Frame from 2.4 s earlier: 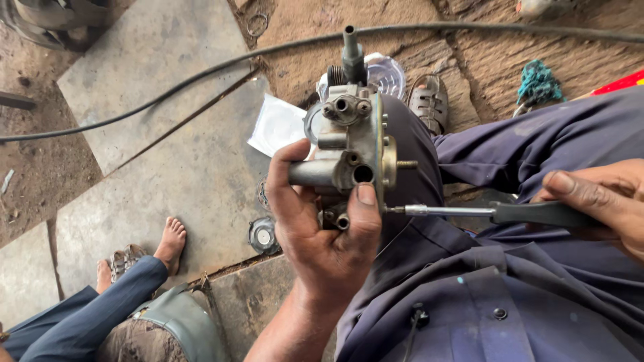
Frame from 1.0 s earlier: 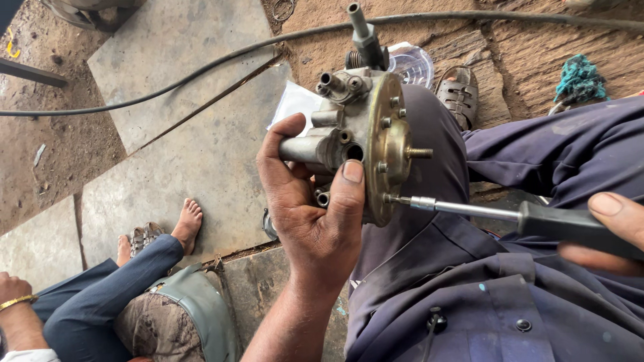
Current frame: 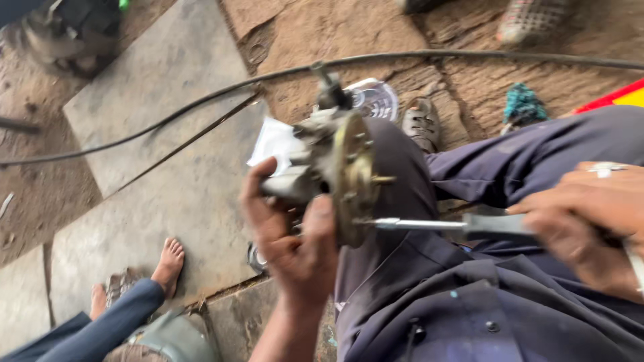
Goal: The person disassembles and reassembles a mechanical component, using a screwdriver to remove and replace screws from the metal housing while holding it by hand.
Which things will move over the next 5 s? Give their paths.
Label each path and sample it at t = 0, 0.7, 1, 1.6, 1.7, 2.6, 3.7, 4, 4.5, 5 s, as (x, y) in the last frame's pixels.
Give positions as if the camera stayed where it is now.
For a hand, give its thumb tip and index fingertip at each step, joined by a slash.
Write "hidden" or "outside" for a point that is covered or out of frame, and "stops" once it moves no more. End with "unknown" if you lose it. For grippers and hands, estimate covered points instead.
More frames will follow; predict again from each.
metal housing with brass cover: (330, 173) (323, 168) (324, 166) (328, 165) (327, 165) (320, 169) (334, 170) (348, 168) (336, 173) (334, 173)
black-handled screwdriver: (473, 226) (474, 156) (477, 156) (497, 146) (495, 151) (481, 172) (502, 153) (500, 151) (493, 162) (501, 165)
left hand: (320, 197)/(271, 157) (297, 191)/(259, 152) (299, 189)/(258, 146) (308, 195)/(265, 151) (306, 194)/(265, 149) (292, 190)/(256, 145) (316, 211)/(272, 169) (343, 211)/(283, 166) (319, 203)/(268, 155) (316, 201)/(268, 153)
right hand: (537, 218)/(536, 202) (512, 181)/(531, 139) (526, 194)/(526, 146) (545, 156)/(539, 147) (545, 162)/(540, 146) (540, 181)/(533, 158) (546, 148)/(542, 141) (550, 149)/(548, 128) (541, 174)/(530, 145) (559, 187)/(542, 167)

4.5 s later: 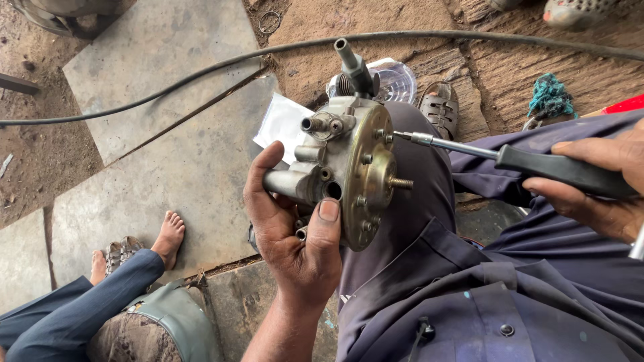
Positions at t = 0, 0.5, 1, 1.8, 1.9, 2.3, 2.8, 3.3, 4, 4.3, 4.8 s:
metal housing with brass cover: (344, 169) (342, 168) (339, 166) (344, 164) (346, 167) (338, 166) (320, 158) (327, 160) (343, 172) (353, 163) (335, 156)
black-handled screwdriver: (506, 158) (511, 161) (520, 155) (523, 155) (523, 150) (501, 139) (482, 172) (483, 174) (501, 180) (495, 177) (489, 208)
left hand: (326, 201)/(272, 148) (323, 199)/(271, 146) (319, 197)/(269, 145) (322, 200)/(272, 150) (326, 203)/(274, 155) (317, 190)/(270, 141) (272, 176)/(247, 131) (279, 181)/(249, 134) (319, 216)/(269, 169) (333, 203)/(281, 152) (305, 173)/(263, 129)
right hand: (556, 172)/(547, 141) (570, 185)/(555, 164) (575, 146)/(560, 169) (584, 130)/(568, 153) (588, 120)/(572, 144) (569, 149)/(560, 129) (519, 214)/(533, 156) (526, 193)/(537, 156) (553, 196)/(550, 177) (557, 152)/(536, 181) (522, 236)/(539, 193)

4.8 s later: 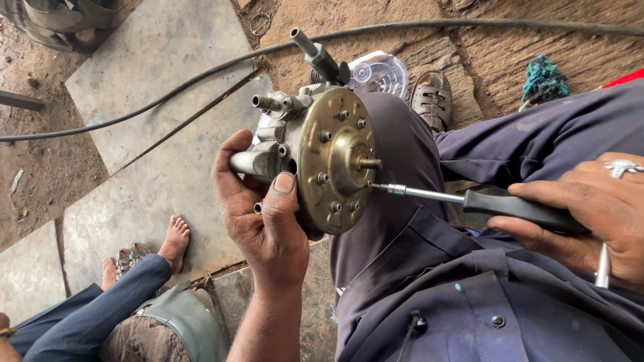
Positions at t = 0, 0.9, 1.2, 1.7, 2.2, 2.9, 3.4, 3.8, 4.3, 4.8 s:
metal housing with brass cover: (314, 158) (323, 161) (331, 161) (331, 162) (331, 159) (333, 158) (333, 168) (329, 172) (338, 169) (351, 164)
black-handled screwdriver: (473, 202) (483, 198) (488, 188) (502, 211) (485, 220) (509, 207) (489, 209) (502, 223) (513, 219) (530, 204)
left hand: (283, 175)/(243, 134) (301, 190)/(256, 147) (316, 196)/(260, 156) (320, 185)/(270, 149) (317, 182)/(267, 144) (320, 177)/(272, 139) (335, 197)/(280, 162) (321, 197)/(269, 159) (328, 197)/(277, 160) (352, 204)/(295, 167)
right hand: (506, 228)/(520, 184) (530, 227)/(534, 180) (550, 164)/(542, 183) (567, 189)/(554, 191) (538, 237)/(539, 200) (556, 190)/(557, 199) (547, 210)/(552, 210) (563, 199)/(561, 214) (564, 184)/(555, 209) (583, 168)/(564, 202)

